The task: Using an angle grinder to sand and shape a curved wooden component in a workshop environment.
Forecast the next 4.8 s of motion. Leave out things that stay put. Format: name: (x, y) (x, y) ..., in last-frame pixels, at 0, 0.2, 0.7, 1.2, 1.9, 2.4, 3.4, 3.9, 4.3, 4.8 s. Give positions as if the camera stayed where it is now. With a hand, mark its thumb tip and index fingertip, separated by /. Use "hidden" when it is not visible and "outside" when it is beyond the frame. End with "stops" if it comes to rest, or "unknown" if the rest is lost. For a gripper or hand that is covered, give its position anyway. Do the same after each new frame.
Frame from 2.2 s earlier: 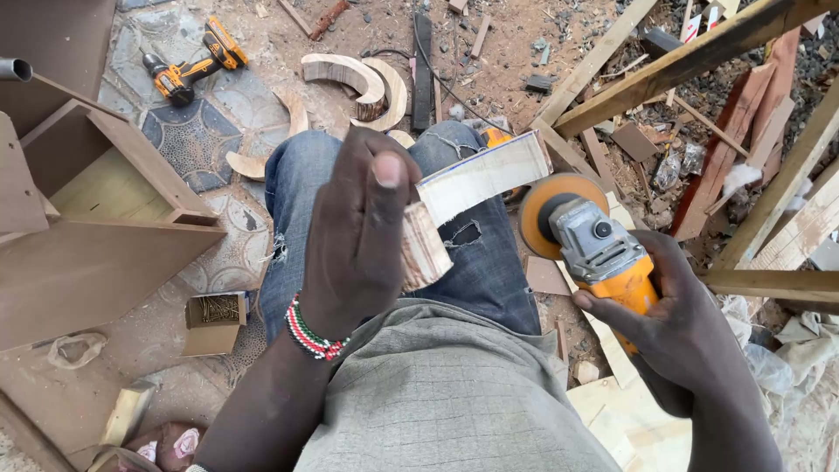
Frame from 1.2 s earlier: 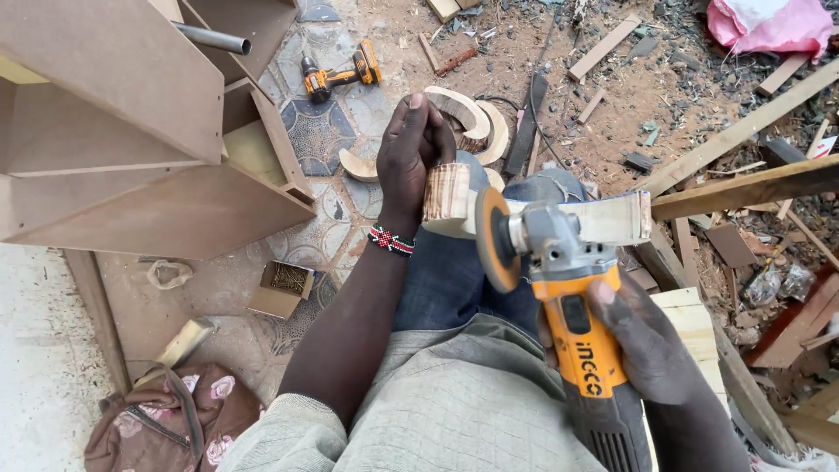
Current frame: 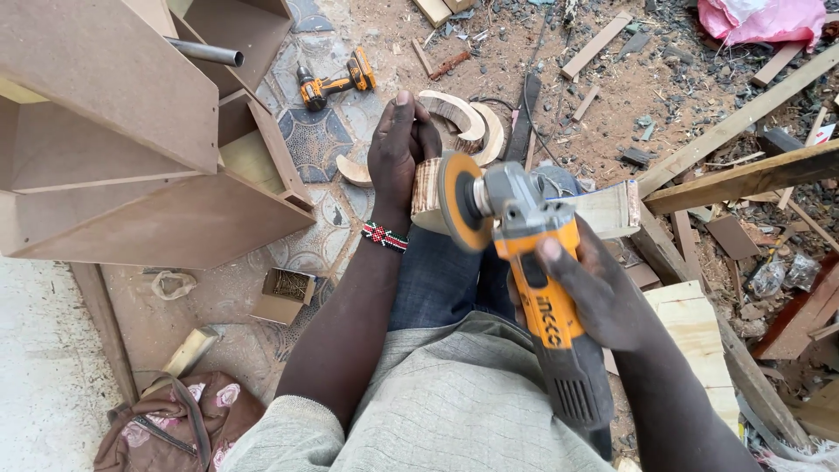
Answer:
orange angle grinder: (540, 269) (566, 323) (691, 381) (704, 380) (710, 291) (677, 342) (723, 276) (704, 284) (648, 324) (617, 309)
large C-shaped wooden piece: (570, 216) (526, 211) (529, 212) (507, 206) (513, 263) (513, 267) (509, 266) (506, 263) (526, 248) (510, 236)
left hand: (394, 98)/(418, 117) (397, 90)/(430, 116) (437, 64)/(474, 124) (430, 92)/(450, 103) (450, 142)/(476, 159) (446, 156)/(464, 147) (441, 154)/(459, 142) (433, 155)/(451, 167) (479, 178)/(464, 145) (489, 177)/(480, 149)
right hand: (547, 250)/(525, 246) (566, 313)/(540, 274) (677, 374)/(696, 323) (684, 371)/(714, 335) (671, 305)/(715, 237) (644, 349)/(655, 296) (685, 289)/(726, 215) (664, 291)/(697, 216) (633, 319)/(634, 295) (633, 287)/(596, 284)

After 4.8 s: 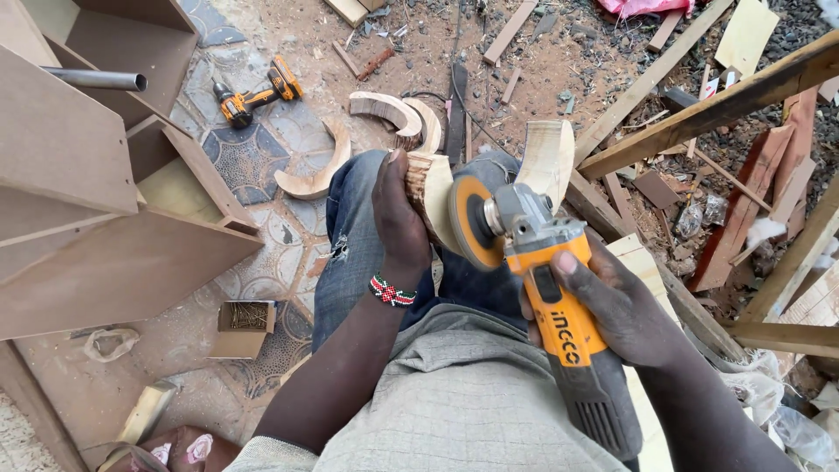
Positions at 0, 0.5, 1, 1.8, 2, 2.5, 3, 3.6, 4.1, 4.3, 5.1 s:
orange angle grinder: (554, 282) (555, 280) (634, 270) (557, 271) (554, 253) (601, 269) (650, 195) (625, 257) (580, 296) (594, 277) (606, 145)
large C-shaped wooden piece: (450, 229) (444, 230) (488, 236) (447, 238) (466, 249) (473, 235) (483, 237) (459, 228) (449, 235) (450, 235) (455, 231)
left hand: (419, 176)/(404, 149) (384, 165)/(416, 168) (423, 178)/(409, 149) (424, 184)/(404, 159) (428, 188)/(409, 163) (423, 180)/(403, 152) (417, 174)/(401, 146) (366, 142)/(380, 141) (380, 150)/(379, 156) (372, 147)/(381, 162) (377, 151)/(393, 161)
right hand: (564, 258)/(534, 261) (562, 252)/(536, 260) (607, 275)/(618, 237) (569, 244)/(537, 252) (571, 218)/(528, 239) (590, 265)/(579, 253) (635, 228)/(665, 156) (630, 247)/(629, 224) (561, 293)/(572, 263) (581, 260)/(581, 251) (588, 95)/(593, 137)

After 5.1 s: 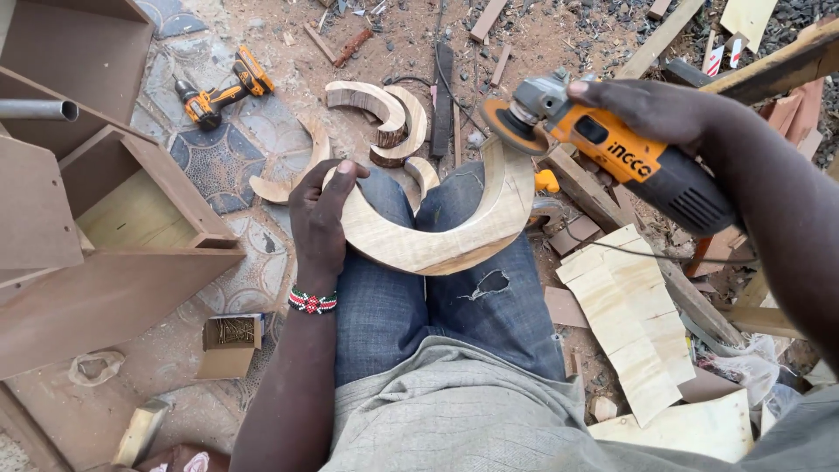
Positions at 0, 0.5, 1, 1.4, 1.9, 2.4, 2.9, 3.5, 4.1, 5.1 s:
orange angle grinder: (603, 140) (607, 111) (632, 189) (594, 264) (562, 311) (612, 327) (637, 347) (637, 298) (615, 286) (552, 164)
large C-shaped wooden piece: (439, 252) (443, 250) (440, 249) (439, 246) (442, 246) (443, 278) (444, 269) (473, 220) (464, 217) (470, 222)
left hand: (345, 169)/(366, 176) (346, 167)/(366, 173) (344, 167)/(366, 175) (345, 160)/(362, 170) (347, 159)/(363, 170) (340, 207)/(349, 233) (461, 212)/(511, 157) (407, 203)/(376, 154) (386, 218)/(375, 161) (393, 217)/(379, 161)
right hand: (582, 86)/(589, 130) (550, 84)/(573, 86) (617, 132)/(610, 187) (610, 222)/(579, 261) (543, 320)/(547, 282) (598, 316)/(600, 295) (663, 336)/(641, 322) (650, 250)/(616, 280) (615, 251)/(611, 278) (512, 122)/(533, 135)

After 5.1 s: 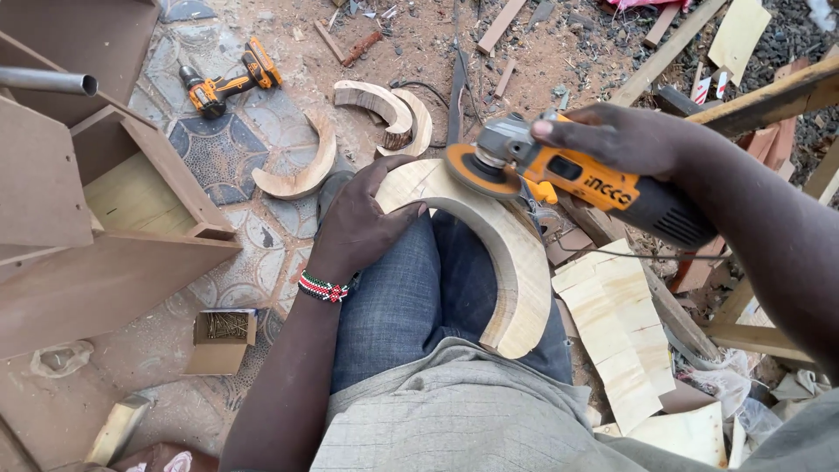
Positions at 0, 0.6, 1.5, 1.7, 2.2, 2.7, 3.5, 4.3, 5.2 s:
orange angle grinder: (577, 173) (606, 203) (639, 289) (624, 262) (630, 264) (635, 275) (558, 147) (670, 282) (603, 215)
large C-shaped wooden piece: (496, 223) (496, 224) (493, 217) (492, 218) (495, 218) (495, 218) (508, 224) (504, 214) (465, 203)
left hand: (420, 212)/(410, 157) (419, 212)/(409, 161) (416, 209)/(405, 159) (417, 212)/(407, 160) (417, 210)/(406, 160) (418, 211)/(409, 160) (427, 218)/(412, 169) (428, 212)/(420, 153) (430, 220)/(429, 168)
right hand: (546, 129)/(558, 144) (583, 158)/(594, 173) (633, 250)/(619, 279) (617, 220)/(607, 250) (623, 224)/(616, 239) (632, 235)/(619, 261) (521, 118)/(536, 122) (661, 246)/(653, 269) (593, 171)/(589, 180)

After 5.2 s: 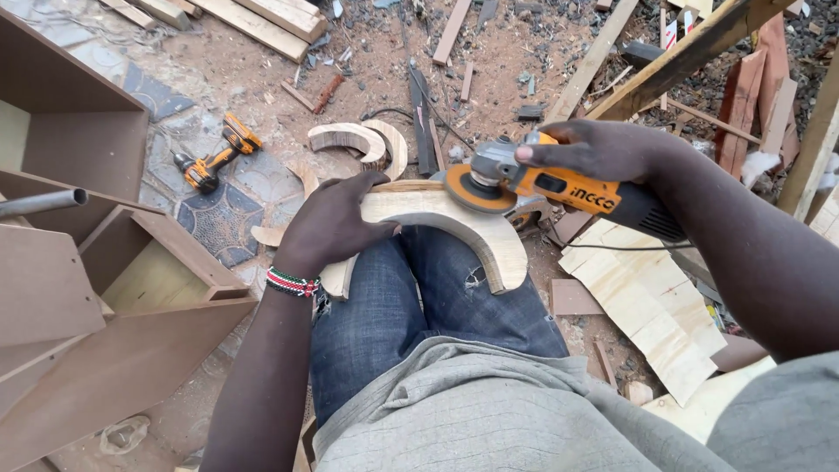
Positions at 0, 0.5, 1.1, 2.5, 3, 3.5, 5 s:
orange angle grinder: (561, 184) (608, 223) (613, 290) (568, 159) (614, 202) (622, 281) (590, 299)
large C-shaped wooden piece: (422, 206) (426, 193) (424, 183) (419, 195) (424, 189) (425, 186) (420, 182)
right hand: (534, 144)/(542, 154) (584, 189)/(606, 165) (596, 268)/(597, 270) (533, 122)/(544, 154) (589, 159)/(596, 198) (616, 231)/(598, 264) (596, 275)/(587, 270)

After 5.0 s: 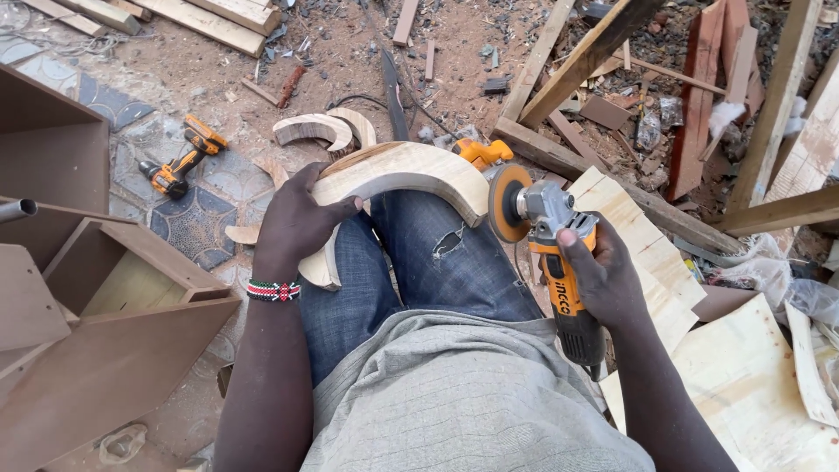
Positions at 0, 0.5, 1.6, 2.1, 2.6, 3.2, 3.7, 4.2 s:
orange angle grinder: (564, 260) (542, 279) (570, 264) (583, 263) (600, 276) (596, 279) (597, 277) (550, 175)
large C-shaped wooden piece: (383, 168) (383, 166) (384, 167) (386, 168) (377, 173) (372, 155) (380, 157) (381, 153)
left hand: (356, 202)/(332, 169) (357, 203)/(330, 169) (360, 202)/(334, 168) (360, 203)/(335, 170) (341, 186)/(339, 175) (313, 175)/(331, 170) (325, 179)/(345, 171) (344, 170)/(346, 175)
right hand: (566, 234)/(559, 232) (509, 279)/(535, 254) (528, 263)/(579, 236) (571, 243)/(600, 232) (628, 239)/(604, 243) (588, 279)/(593, 261) (586, 279)/(593, 258) (506, 191)/(563, 138)

